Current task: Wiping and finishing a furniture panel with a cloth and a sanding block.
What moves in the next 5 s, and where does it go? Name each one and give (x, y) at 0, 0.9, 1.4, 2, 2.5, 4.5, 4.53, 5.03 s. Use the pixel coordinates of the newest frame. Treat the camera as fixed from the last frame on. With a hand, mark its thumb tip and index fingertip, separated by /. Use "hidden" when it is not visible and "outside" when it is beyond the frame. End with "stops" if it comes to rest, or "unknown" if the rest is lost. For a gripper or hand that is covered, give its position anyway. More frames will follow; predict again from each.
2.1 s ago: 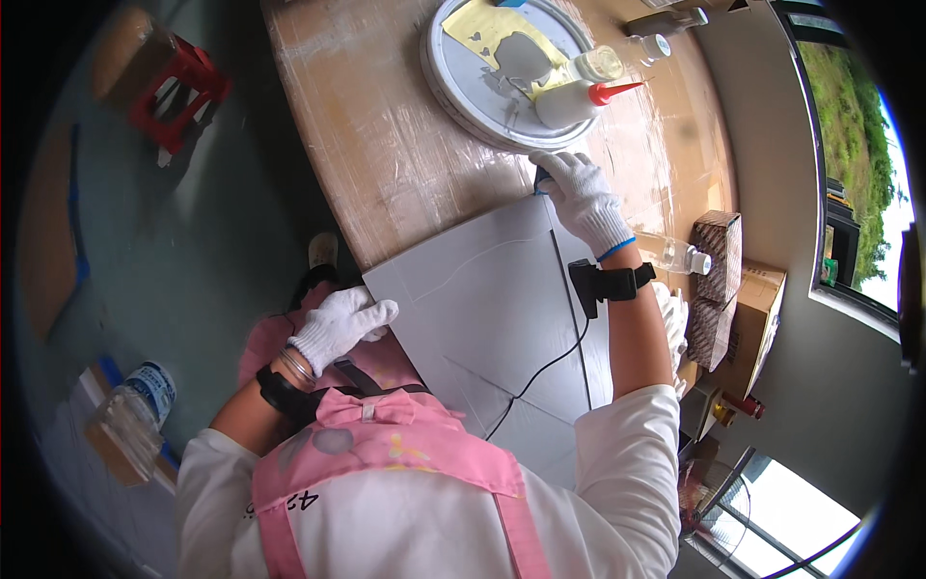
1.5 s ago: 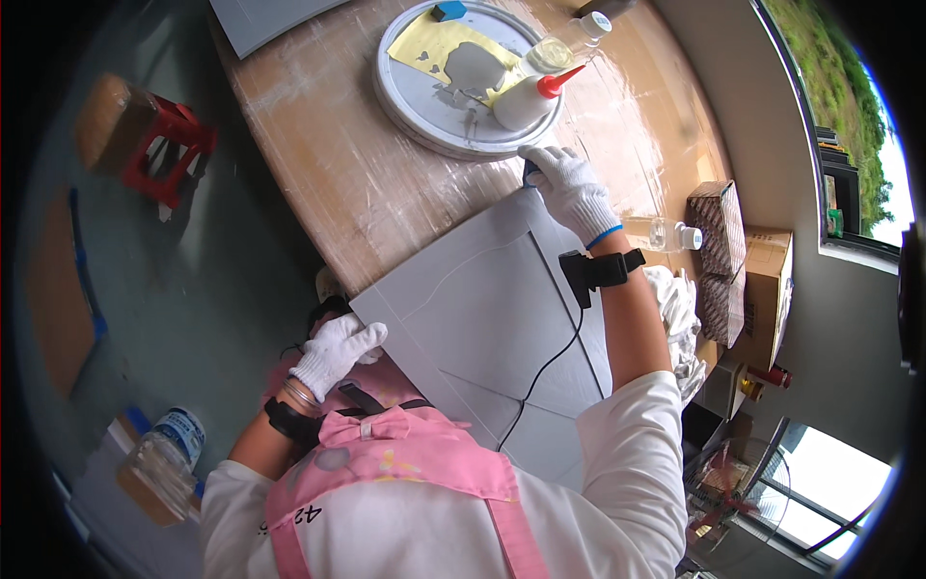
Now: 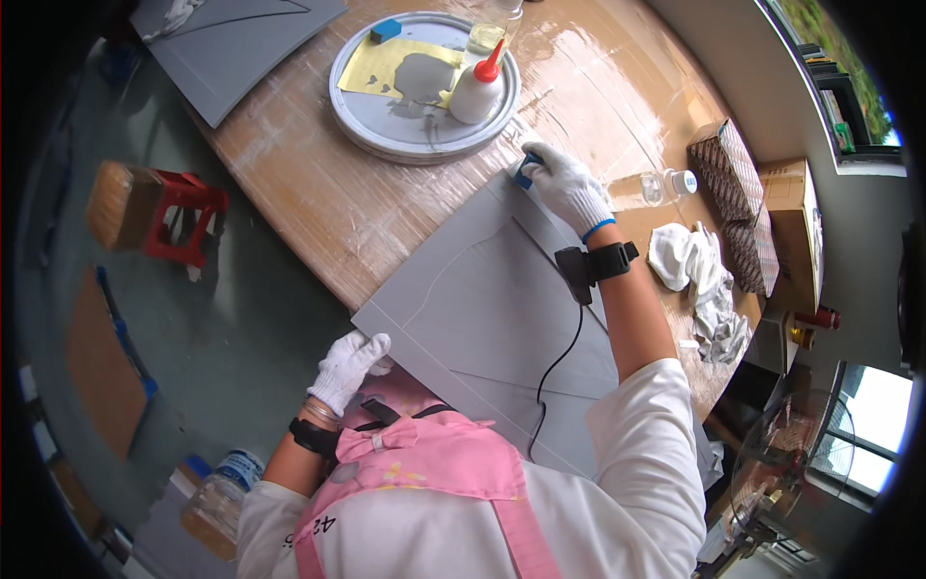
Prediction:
small blue sanding block: (525, 172) (600, 266) (615, 286) (509, 182) (515, 179) (526, 199) (527, 200) (534, 208)
right hand: (533, 168)/(528, 148) (605, 267)/(606, 248) (621, 285)/(624, 267) (523, 177)/(520, 170) (525, 167)/(519, 164) (531, 187)/(537, 179) (532, 188)/(538, 180) (541, 196)/(546, 186)

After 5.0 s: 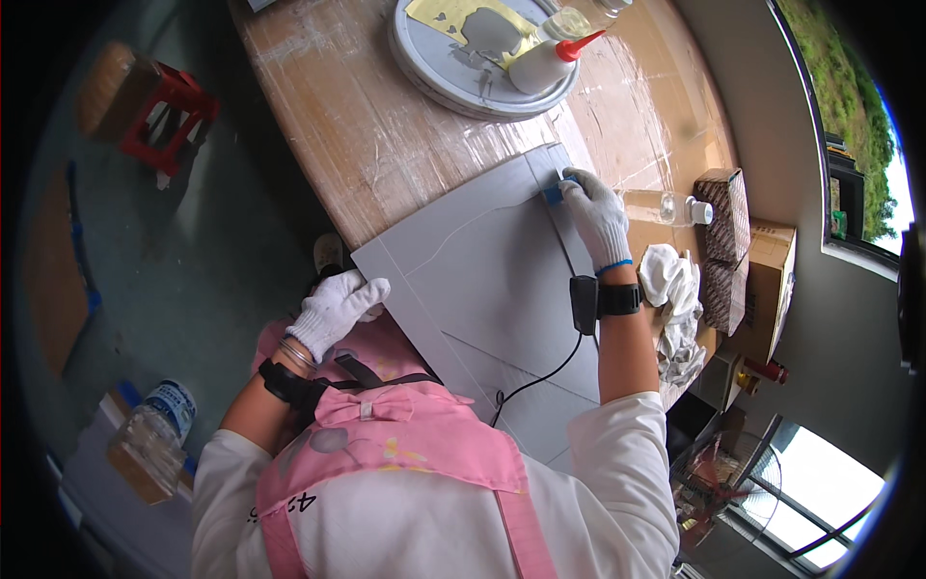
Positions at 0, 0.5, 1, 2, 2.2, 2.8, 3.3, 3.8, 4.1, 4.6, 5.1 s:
small blue sanding block: (556, 191) (552, 213) (447, 267) (429, 270) (429, 268) (430, 272) (422, 245) (471, 236) (417, 289) (344, 233) (298, 213)
left hand: (384, 283)/(384, 291) (385, 280)/(382, 293) (385, 280)/(388, 289) (395, 281)/(397, 296) (397, 281)/(395, 298) (396, 281)/(398, 297) (399, 281)/(393, 303) (374, 290)/(375, 294) (442, 308)/(424, 245) (363, 248)/(353, 225) (314, 227)/(301, 212)
right hand: (568, 183)/(571, 175) (566, 209)/(556, 196) (459, 261)/(453, 238) (436, 275)/(437, 245) (435, 273)/(437, 242) (434, 272)/(437, 243) (423, 250)/(431, 220) (492, 229)/(453, 237) (457, 270)/(414, 299) (693, 331)/(708, 350) (677, 358)/(673, 366)

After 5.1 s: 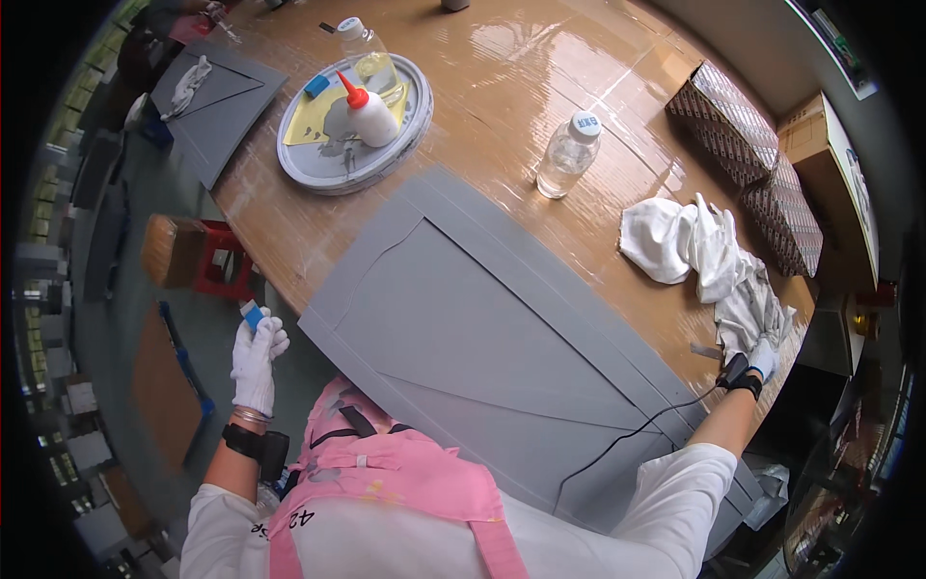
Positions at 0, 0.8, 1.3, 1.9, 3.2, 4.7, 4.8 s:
small blue sanding block: (252, 316) (282, 289) (314, 280) (316, 285) (320, 280) (328, 281) (328, 282)
stained off-white cloth: (751, 308) (519, 369) (452, 334) (391, 319) (381, 352) (388, 342) (388, 342)
left hand: (260, 323)/(259, 314) (291, 289)/(298, 289) (320, 285)/(323, 283) (319, 289)/(314, 282) (324, 284)/(322, 278) (331, 288)/(326, 282) (332, 289)/(326, 283)
right hand: (760, 333)/(761, 344) (527, 343)/(534, 301) (425, 301)/(422, 275) (370, 342)/(351, 311) (355, 347)/(341, 323) (347, 319)/(344, 304) (345, 315)/(342, 299)

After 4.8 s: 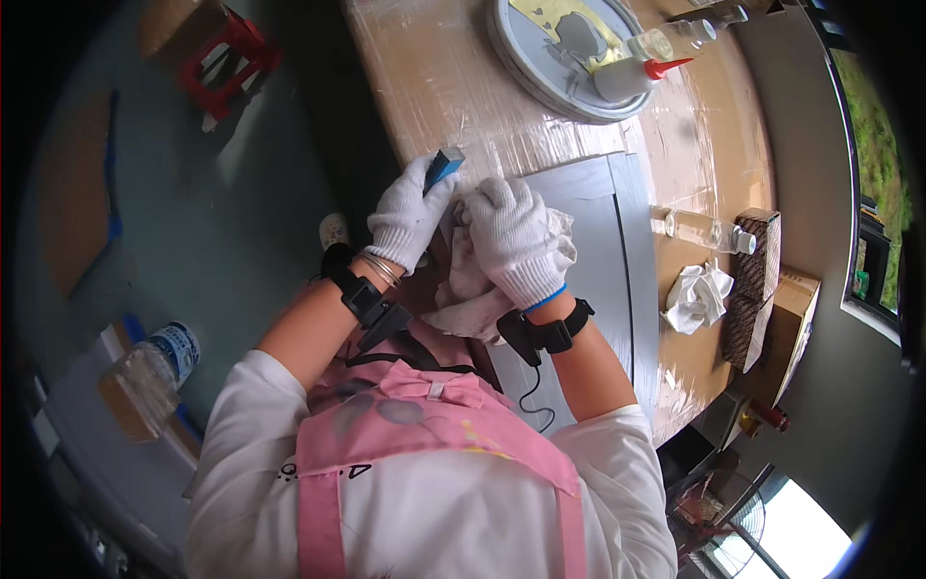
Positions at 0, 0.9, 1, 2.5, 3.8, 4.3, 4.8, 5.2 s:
small blue sanding block: (443, 166) (456, 167) (461, 168) (460, 166) (458, 164) (454, 156) (439, 152) (474, 262)
stained off-white cloth: (492, 268) (554, 261) (559, 262) (575, 227) (515, 227) (668, 304) (727, 308) (695, 318)
left hand: (450, 179)/(431, 163) (465, 177)/(446, 151) (467, 177)/(451, 151) (466, 177)/(451, 149) (450, 178)/(446, 152) (457, 165)/(441, 144) (448, 164)/(432, 138) (469, 277)/(494, 230)
right hand: (475, 223)/(475, 203) (591, 191)/(592, 183) (596, 187)/(597, 181) (640, 175)/(645, 168) (545, 154)/(556, 147) (734, 317)/(743, 320) (687, 286)/(689, 277) (524, 270)/(477, 282)

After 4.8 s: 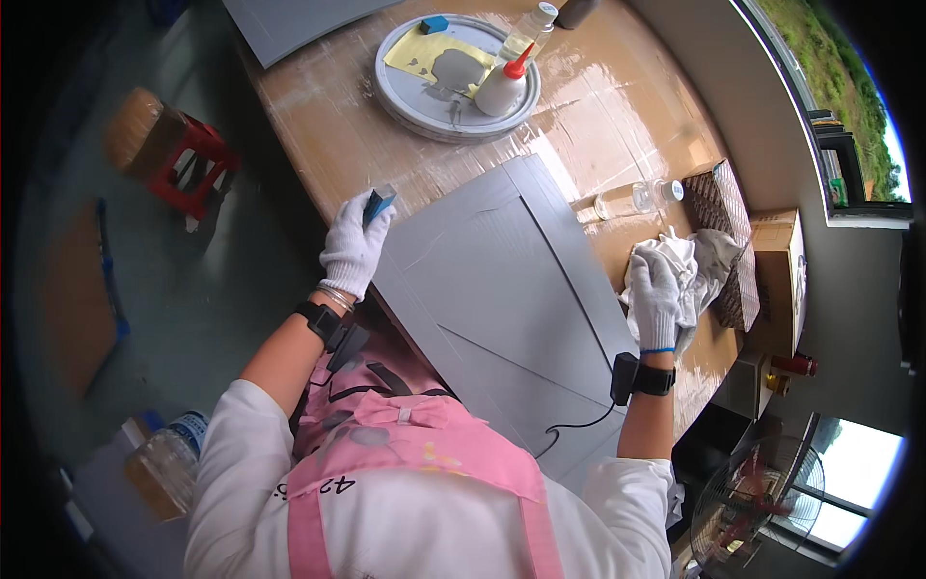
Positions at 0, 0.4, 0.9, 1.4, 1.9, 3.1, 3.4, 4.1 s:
small blue sanding block: (378, 204) (409, 279) (456, 325) (492, 341) (499, 403) (601, 273) (600, 281) (605, 292)
stained off-white cloth: (697, 275) (667, 297) stops
left hand: (387, 212)/(371, 194) (408, 292)/(419, 249) (383, 311)/(390, 277) (363, 242)/(366, 219) (393, 239)/(399, 214) (449, 235)/(460, 193) stops
right hand: (636, 261)/(638, 254) (450, 275)/(419, 297) (478, 315)/(453, 316) (515, 336)/(497, 321) (523, 406)/(513, 389) (597, 274)/(613, 258) (601, 285)/(612, 266) (607, 294)/(621, 280)

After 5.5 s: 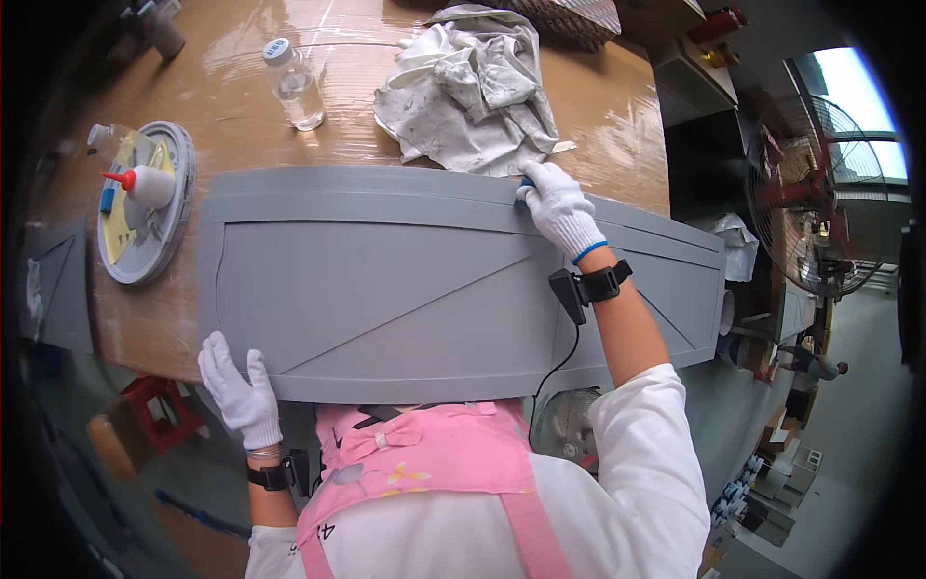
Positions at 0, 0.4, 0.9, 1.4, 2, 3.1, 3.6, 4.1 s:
small blue sanding block: (524, 190) (571, 195) (606, 209) (597, 203) (639, 214) (684, 230) (704, 238) (718, 243)
left hand: (252, 353)/(215, 333) (365, 369)/(325, 349) (414, 353)/(387, 324) (422, 349)/(402, 318) (492, 356)/(472, 332) (538, 349)/(530, 322) (528, 343)/(517, 321) (525, 340)/(514, 321)
right hand: (524, 191)/(522, 169) (570, 199)/(567, 181) (604, 209)/(604, 191) (596, 205)/(593, 185) (639, 215)/(637, 200) (686, 231)/(684, 219) (708, 239)/(705, 227) (721, 243)/(718, 232)

